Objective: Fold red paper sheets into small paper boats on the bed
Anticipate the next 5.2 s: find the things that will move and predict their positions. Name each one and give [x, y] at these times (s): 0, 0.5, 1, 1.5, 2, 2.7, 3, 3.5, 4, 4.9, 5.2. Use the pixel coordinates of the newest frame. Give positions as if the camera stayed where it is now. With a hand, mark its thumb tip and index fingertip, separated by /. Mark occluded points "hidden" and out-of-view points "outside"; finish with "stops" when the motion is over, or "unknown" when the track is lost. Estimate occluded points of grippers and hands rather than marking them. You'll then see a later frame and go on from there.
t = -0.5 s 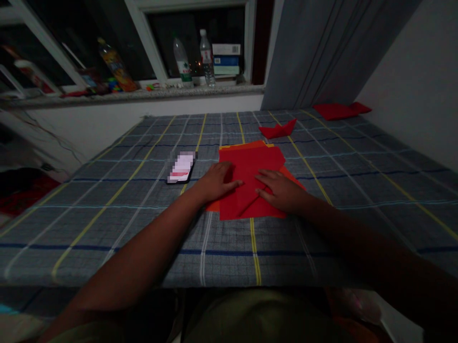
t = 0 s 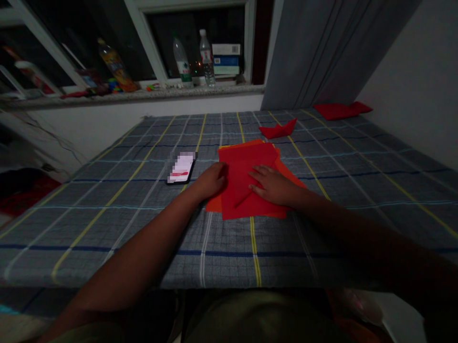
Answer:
left hand: [225, 177]/[229, 167] [233, 177]/[231, 167] [235, 179]/[233, 175] [235, 181]/[233, 173] [234, 182]/[232, 173] [236, 182]/[232, 171] [240, 184]/[232, 170] [237, 183]/[230, 170] [238, 184]/[231, 170] [239, 184]/[232, 169] [241, 185]/[239, 170]
right hand: [250, 187]/[248, 174] [248, 189]/[249, 174] [248, 189]/[248, 174] [247, 195]/[245, 178] [238, 210]/[238, 185] [255, 187]/[249, 183] [260, 180]/[258, 177] [237, 210]/[238, 186] [256, 186]/[258, 181] [266, 176]/[266, 176] [264, 179]/[266, 177]

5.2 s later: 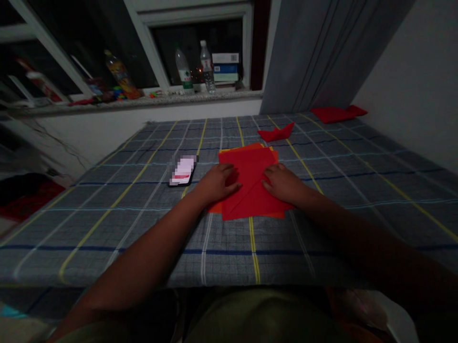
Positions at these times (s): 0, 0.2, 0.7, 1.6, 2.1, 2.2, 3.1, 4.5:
red paper sheet: [248, 178] [248, 178] [250, 179] [250, 182] [249, 180] [249, 180] [251, 177] [253, 167]
left hand: [240, 186]/[238, 172] [241, 192]/[243, 183] [242, 201]/[243, 184] [231, 187]/[239, 184] [235, 181]/[228, 183] [237, 181]/[228, 181] [245, 192]/[243, 175] [247, 190]/[246, 184]
right hand: [262, 181]/[264, 179] [253, 192]/[251, 193] [270, 173]/[270, 175] [269, 182]/[271, 186] [276, 186]/[279, 194] [274, 180]/[278, 188] [279, 171]/[275, 164] [293, 161]/[277, 163]

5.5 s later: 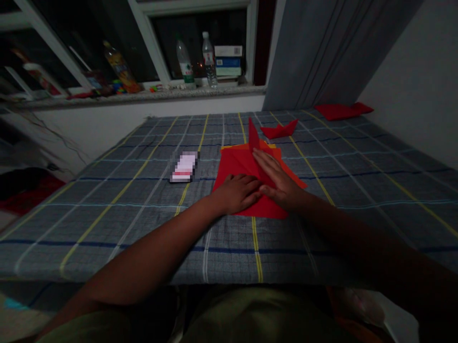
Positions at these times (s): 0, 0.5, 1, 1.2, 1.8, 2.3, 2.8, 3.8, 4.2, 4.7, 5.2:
left hand: [260, 196]/[261, 188] [258, 199]/[261, 186] [259, 202]/[266, 191] [256, 200]/[266, 189] [252, 203]/[268, 186] [256, 204]/[263, 197] [235, 188]/[241, 186] [240, 188]/[243, 189] [239, 190]/[243, 189] [237, 192]/[243, 187] [242, 193]/[244, 188]
right hand: [256, 193]/[250, 152] [266, 174]/[263, 145] unknown

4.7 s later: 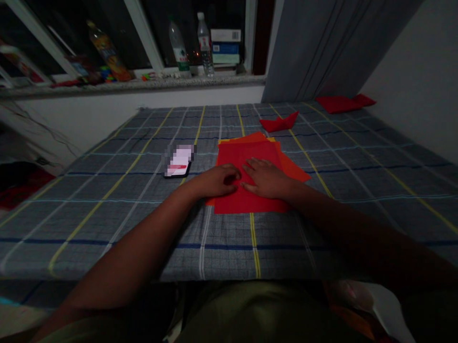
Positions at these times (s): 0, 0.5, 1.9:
left hand: [235, 187]/[240, 182] [239, 188]/[241, 183] [233, 190]/[238, 192]

